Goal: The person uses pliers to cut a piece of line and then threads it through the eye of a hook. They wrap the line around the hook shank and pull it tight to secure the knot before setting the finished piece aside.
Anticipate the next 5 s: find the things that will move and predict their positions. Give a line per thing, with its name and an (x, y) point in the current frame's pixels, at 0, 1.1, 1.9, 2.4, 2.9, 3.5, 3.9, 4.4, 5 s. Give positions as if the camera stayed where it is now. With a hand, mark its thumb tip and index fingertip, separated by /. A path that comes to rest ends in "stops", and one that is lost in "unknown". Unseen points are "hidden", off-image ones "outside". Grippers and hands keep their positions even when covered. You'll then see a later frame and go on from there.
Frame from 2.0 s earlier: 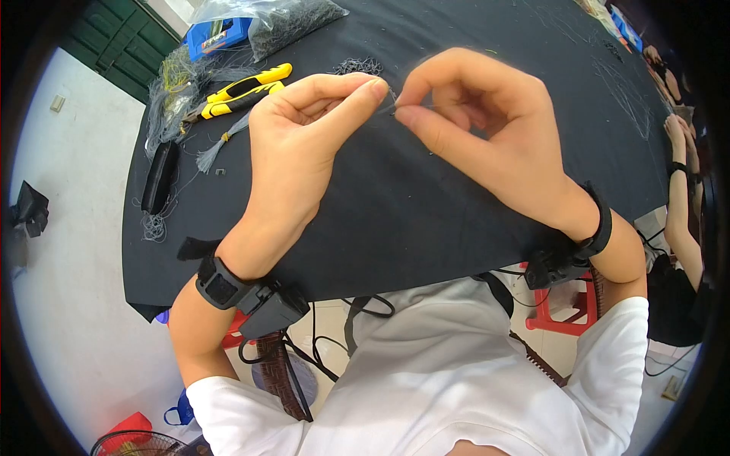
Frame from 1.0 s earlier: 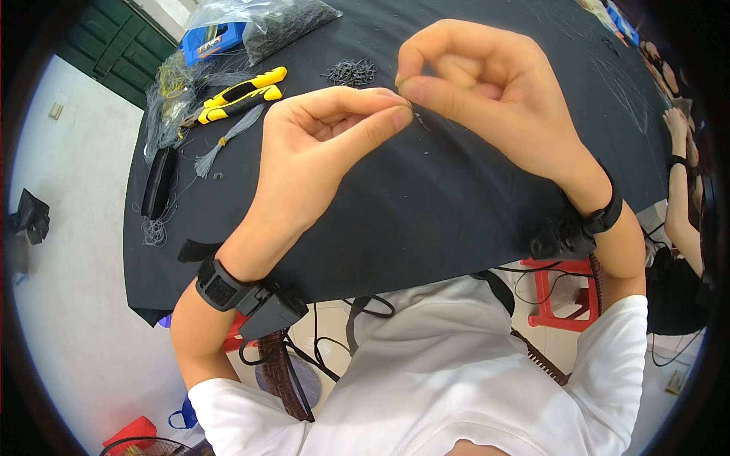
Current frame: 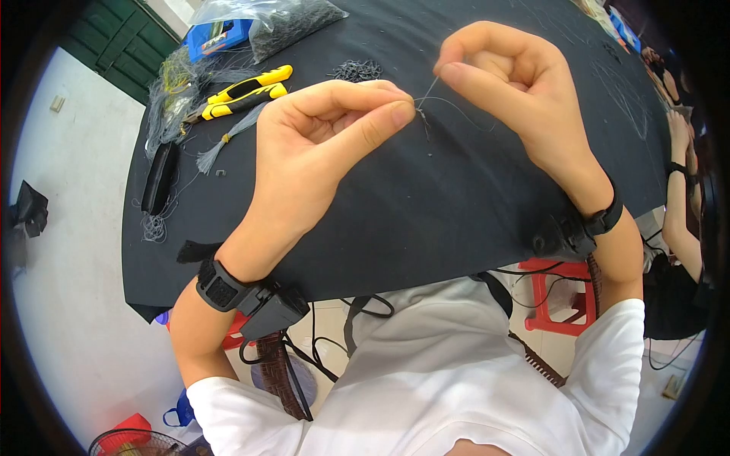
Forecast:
thin grey fishing line: (433, 96) (438, 118) (409, 123) (414, 107) (413, 117) (411, 129) (414, 128) (419, 123) (420, 122)
small metal hook: (422, 115) (414, 113) (406, 100) (410, 106) (408, 103) stops
left hand: (398, 118)/(403, 97) (395, 110)/(398, 88) (385, 101)/(388, 83) (391, 108)/(393, 87) unknown
right hand: (446, 74)/(438, 70) (447, 134)/(430, 105) (436, 145)/(434, 136) (440, 108)/(433, 100) unknown

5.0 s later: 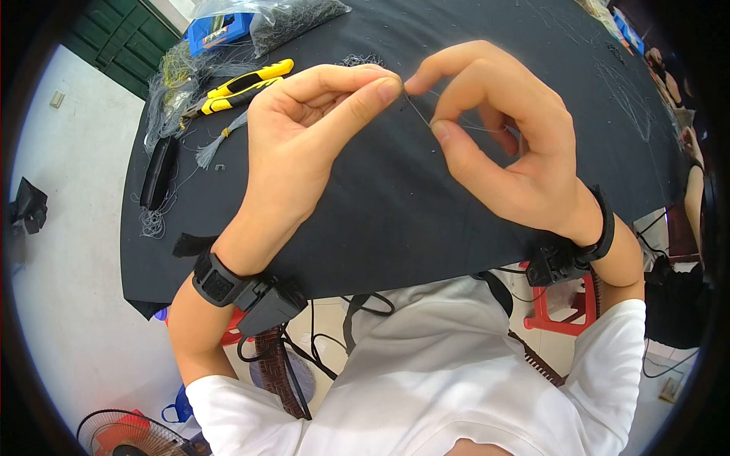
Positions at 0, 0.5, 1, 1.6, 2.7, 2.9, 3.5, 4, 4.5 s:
thin grey fishing line: (424, 117) (410, 128) (434, 91) (433, 102) (417, 80) (422, 80) (418, 84) (417, 93) (404, 105)
small metal hook: (406, 97) (406, 92) (436, 122) (410, 94) (391, 75) (404, 88) (399, 86) (402, 91) (404, 89)
left hand: (384, 95)/(387, 74) (383, 93)/(386, 75) (413, 122)/(417, 104) (391, 98)/(392, 80) (375, 84)/(374, 68) (382, 88)/(386, 71) (378, 91)/(385, 73) stops
right hand: (457, 128)/(459, 126) (443, 153)/(439, 143) (466, 82)/(455, 68) (459, 89)/(455, 82) (456, 88)/(454, 77) (453, 79)/(456, 72) (452, 93)/(454, 82) (449, 101)/(447, 88) (420, 132)/(427, 126)

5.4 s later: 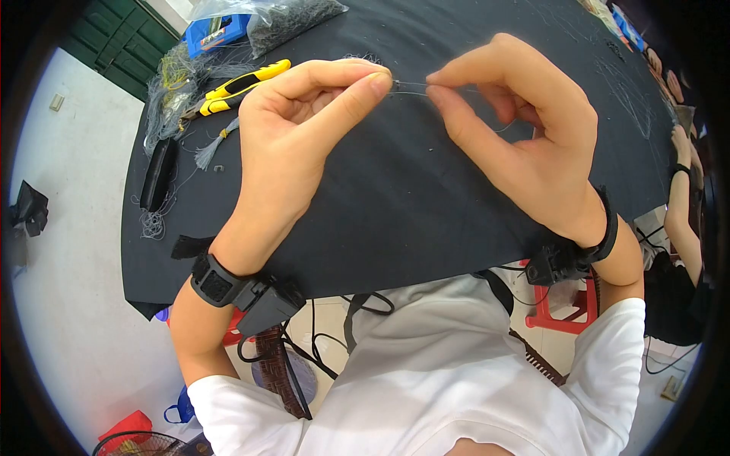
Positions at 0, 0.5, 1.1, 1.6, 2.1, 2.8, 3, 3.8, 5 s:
thin grey fishing line: (414, 91) (430, 95) (451, 130) (403, 100) (403, 95) (424, 97) (429, 97) (428, 98) (400, 115)
small metal hook: (397, 84) (414, 102) (427, 116) (402, 79) (412, 94) (426, 116) (429, 121) (437, 121) (405, 87)
left hand: (377, 89)/(376, 69) (391, 108)/(394, 87) (393, 117)/(403, 102) (376, 83)/(383, 62) (392, 96)/(394, 77) (401, 120)/(407, 97) (405, 122)/(411, 100) (407, 123)/(411, 104) (380, 92)/(383, 70)
right hand: (456, 102)/(448, 82) (457, 79)/(449, 66) (435, 101)/(437, 107) (405, 137)/(416, 134) (426, 104)/(417, 94) (432, 85)/(438, 83) (436, 73)/(439, 71) (430, 82)/(438, 82) (436, 113)/(433, 111)

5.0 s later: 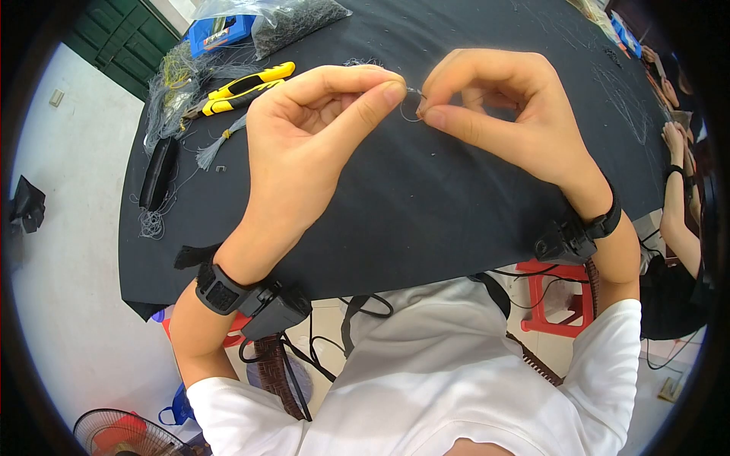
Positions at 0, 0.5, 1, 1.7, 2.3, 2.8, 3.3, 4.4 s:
thin grey fishing line: (408, 119) (417, 118) (423, 124) (421, 105) (432, 99) (435, 98) (411, 113) (439, 122)
small metal hook: (414, 91) (411, 92) (411, 95) (415, 98) (443, 126) (438, 121) (411, 92) (419, 105)
left hand: (390, 95)/(393, 75) (390, 96)/(393, 76) (388, 98)/(391, 78) (398, 98)/(397, 78) (416, 126)/(421, 110) (408, 119)/(411, 100) (389, 98)/(392, 75) (394, 110)/(401, 92)
right hand: (443, 117)/(440, 115) (451, 130)/(452, 123) (453, 149)/(459, 143) (458, 127)/(445, 106) (447, 90)/(440, 74) (449, 92)/(449, 87) (421, 151)/(421, 149) (453, 106)/(446, 103)

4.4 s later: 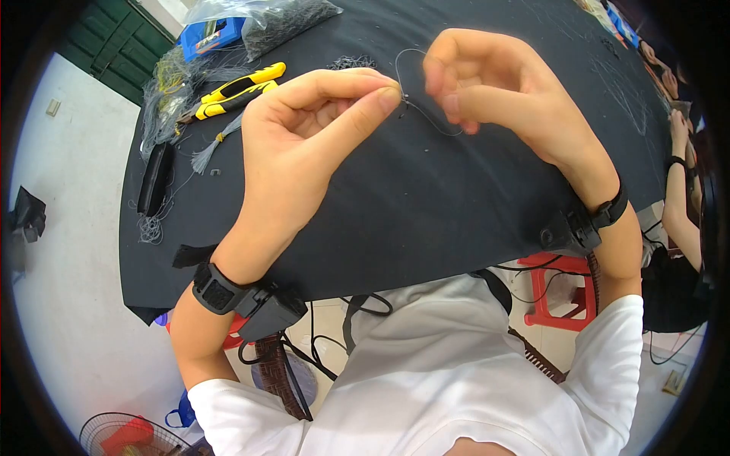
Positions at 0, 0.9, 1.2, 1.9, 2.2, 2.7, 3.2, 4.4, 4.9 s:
thin grey fishing line: (427, 116) (415, 66) (412, 70) (414, 70) (415, 68) (421, 65) (413, 69) (431, 90) (416, 107)
small metal hook: (405, 100) (406, 104) (405, 107) (405, 114) (405, 114) (408, 100) (406, 106) (387, 74) (392, 87)
left hand: (379, 106)/(386, 87) (386, 105)/(391, 84) (388, 109)/(394, 89) (387, 114)/(392, 94) (386, 111)/(392, 92) (382, 101)/(392, 82) (382, 104)/(390, 84) (371, 98)/(373, 77) (366, 89)/(376, 73)
right hand: (440, 99)/(434, 97) (425, 107)/(426, 108) (417, 117)/(419, 114) unknown

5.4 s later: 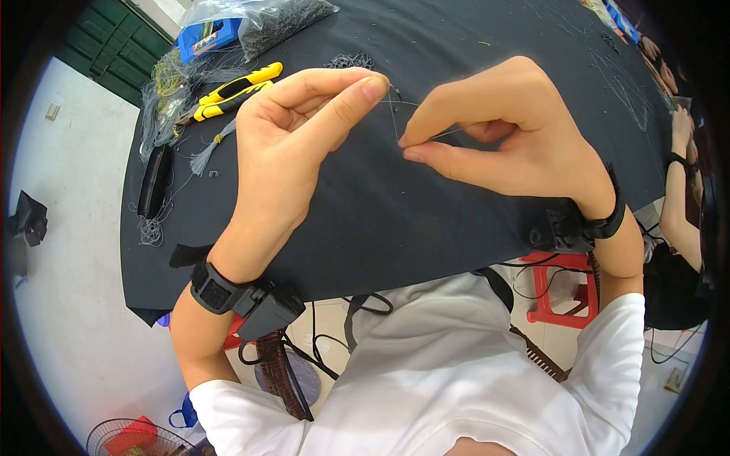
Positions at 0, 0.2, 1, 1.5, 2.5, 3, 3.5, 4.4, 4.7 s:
thin grey fishing line: (396, 125) (393, 126) (428, 82) (417, 93) (431, 91) (411, 111) (411, 129) (426, 103) (427, 105)
small metal hook: (396, 90) (395, 91) (414, 112) (407, 101) (412, 108) (400, 96) (397, 103) (425, 137) (429, 138)
left hand: (365, 92)/(375, 77) (368, 93)/(375, 77) (391, 116)/(397, 96) (386, 109)/(391, 93) (392, 114)/(397, 96) (380, 104)/(384, 82) (374, 101)/(383, 83) (410, 135)/(415, 119) (406, 139)/(414, 126)
right hand: (435, 153)/(425, 140) (432, 153)/(422, 144) (455, 60)/(451, 47) (450, 96)/(441, 78) (454, 76)/(451, 61) (443, 132)/(437, 117) (447, 153)/(442, 145) (439, 84)/(438, 70) (436, 82)/(436, 74)

